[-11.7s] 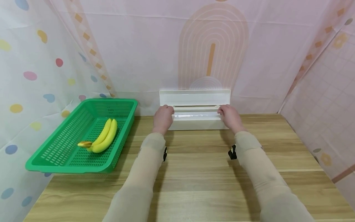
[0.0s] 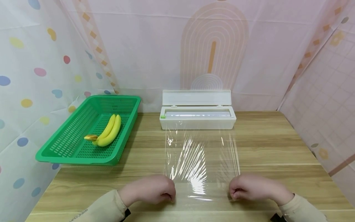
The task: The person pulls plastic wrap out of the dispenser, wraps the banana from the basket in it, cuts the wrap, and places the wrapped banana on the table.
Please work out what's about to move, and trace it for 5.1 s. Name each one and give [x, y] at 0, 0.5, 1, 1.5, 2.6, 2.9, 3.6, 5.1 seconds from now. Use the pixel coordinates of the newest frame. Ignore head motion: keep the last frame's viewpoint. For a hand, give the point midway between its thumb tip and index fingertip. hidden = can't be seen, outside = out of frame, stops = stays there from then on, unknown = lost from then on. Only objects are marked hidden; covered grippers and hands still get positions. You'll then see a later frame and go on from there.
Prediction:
left hand: [164, 200] [164, 200] [164, 201] [165, 202] [165, 202] [165, 201] [165, 187] [136, 143]
right hand: [225, 197] [225, 198] [227, 200] [228, 199] [223, 171] stops

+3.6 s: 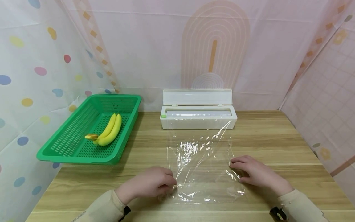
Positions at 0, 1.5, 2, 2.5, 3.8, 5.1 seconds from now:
left hand: [165, 186] [137, 142] [120, 134] [103, 130] [93, 135] [87, 130]

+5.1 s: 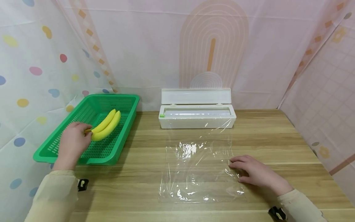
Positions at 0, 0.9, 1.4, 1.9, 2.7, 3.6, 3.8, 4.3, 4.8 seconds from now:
bunch of yellow bananas: [106, 127] [114, 112] [133, 114] [167, 126] [200, 148] [203, 154] stops
left hand: [85, 130] [88, 117] [107, 120] [140, 130] [175, 146] [180, 148] [180, 148] [168, 146] [155, 156]

